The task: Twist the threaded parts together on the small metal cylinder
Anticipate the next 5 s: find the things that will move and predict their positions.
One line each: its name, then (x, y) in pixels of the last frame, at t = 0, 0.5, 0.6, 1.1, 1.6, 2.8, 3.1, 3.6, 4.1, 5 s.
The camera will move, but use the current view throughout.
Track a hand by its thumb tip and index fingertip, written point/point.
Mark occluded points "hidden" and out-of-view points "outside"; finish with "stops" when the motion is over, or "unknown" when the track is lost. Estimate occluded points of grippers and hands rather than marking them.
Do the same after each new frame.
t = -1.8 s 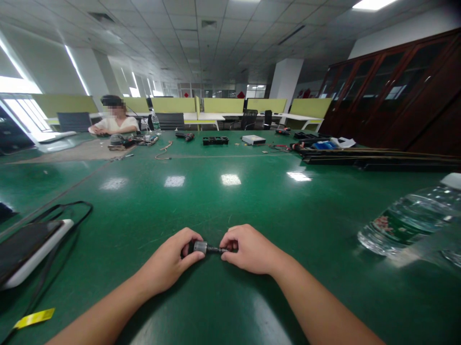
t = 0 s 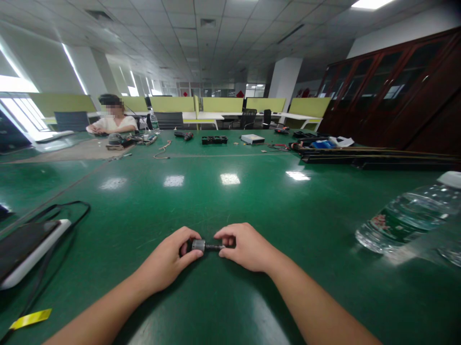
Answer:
black coil spring: (223, 247) (217, 250) (217, 252) (217, 253) (217, 253) (219, 253) (220, 253) (225, 253) (238, 246) (217, 252)
left hand: (201, 250)/(202, 245) (204, 251)/(204, 250) (205, 252)/(205, 253) (202, 263)/(202, 250) (204, 257)/(202, 252) (203, 255)/(202, 252) stops
right hand: (222, 254)/(214, 244) (222, 257)/(210, 239) (221, 258)/(210, 242) (216, 259)/(211, 254) (213, 259)/(209, 256) (217, 260)/(213, 257) (218, 260)/(214, 256) (223, 259)/(220, 257) (238, 253)/(234, 250) (221, 258)/(207, 245)

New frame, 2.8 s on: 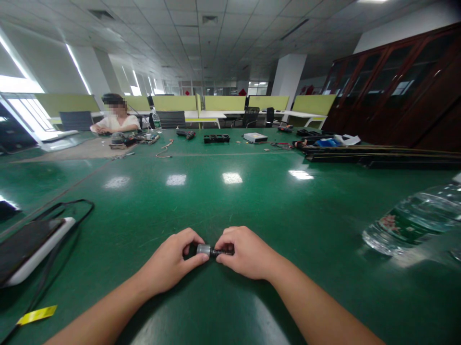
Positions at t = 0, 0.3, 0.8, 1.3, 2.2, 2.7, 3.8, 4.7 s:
black coil spring: (221, 252) (222, 253) (227, 252) (241, 246) (219, 251) stops
right hand: (219, 259)/(215, 257) (220, 260)/(216, 256) (226, 259)/(223, 256) (240, 252)/(236, 250) (223, 258)/(210, 245) (222, 258)/(214, 251) (213, 255)/(210, 253) (219, 259)/(216, 255)

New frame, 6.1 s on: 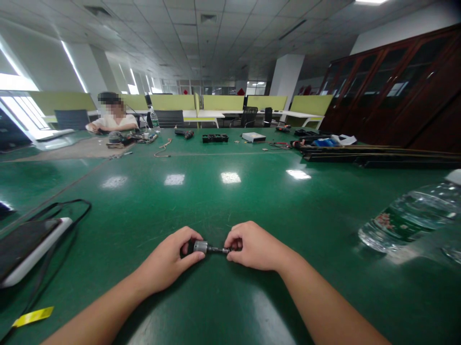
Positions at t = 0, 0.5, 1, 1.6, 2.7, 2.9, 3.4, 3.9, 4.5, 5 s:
black coil spring: (231, 249) (237, 247) (218, 250) (216, 250) (217, 249) (217, 250) (217, 249) (217, 248) (219, 250) (222, 250)
right hand: (230, 257)/(226, 253) (238, 253)/(233, 249) (224, 257)/(215, 245) (220, 255)/(206, 236) (214, 257)/(212, 252) (215, 256)/(211, 252) (213, 256)/(210, 250) (213, 255)/(209, 253) (217, 256)/(213, 253) (222, 257)/(219, 253)

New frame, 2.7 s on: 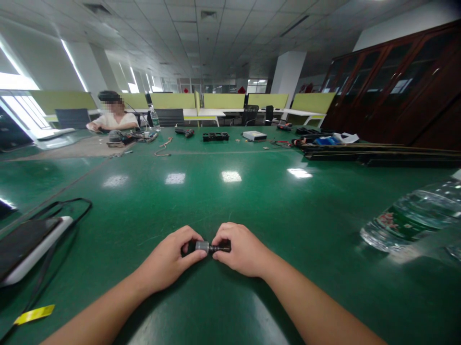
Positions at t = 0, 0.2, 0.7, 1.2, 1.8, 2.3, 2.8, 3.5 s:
black coil spring: (218, 248) (218, 249) (218, 248) (217, 247) (219, 249) (223, 249) (237, 245) (218, 248)
right hand: (215, 256)/(212, 251) (216, 255)/(212, 251) (214, 255)/(211, 248) (214, 254)/(210, 251) (218, 255)/(214, 252) (223, 255)/(219, 252) (239, 251)/(234, 248) (222, 254)/(210, 243)

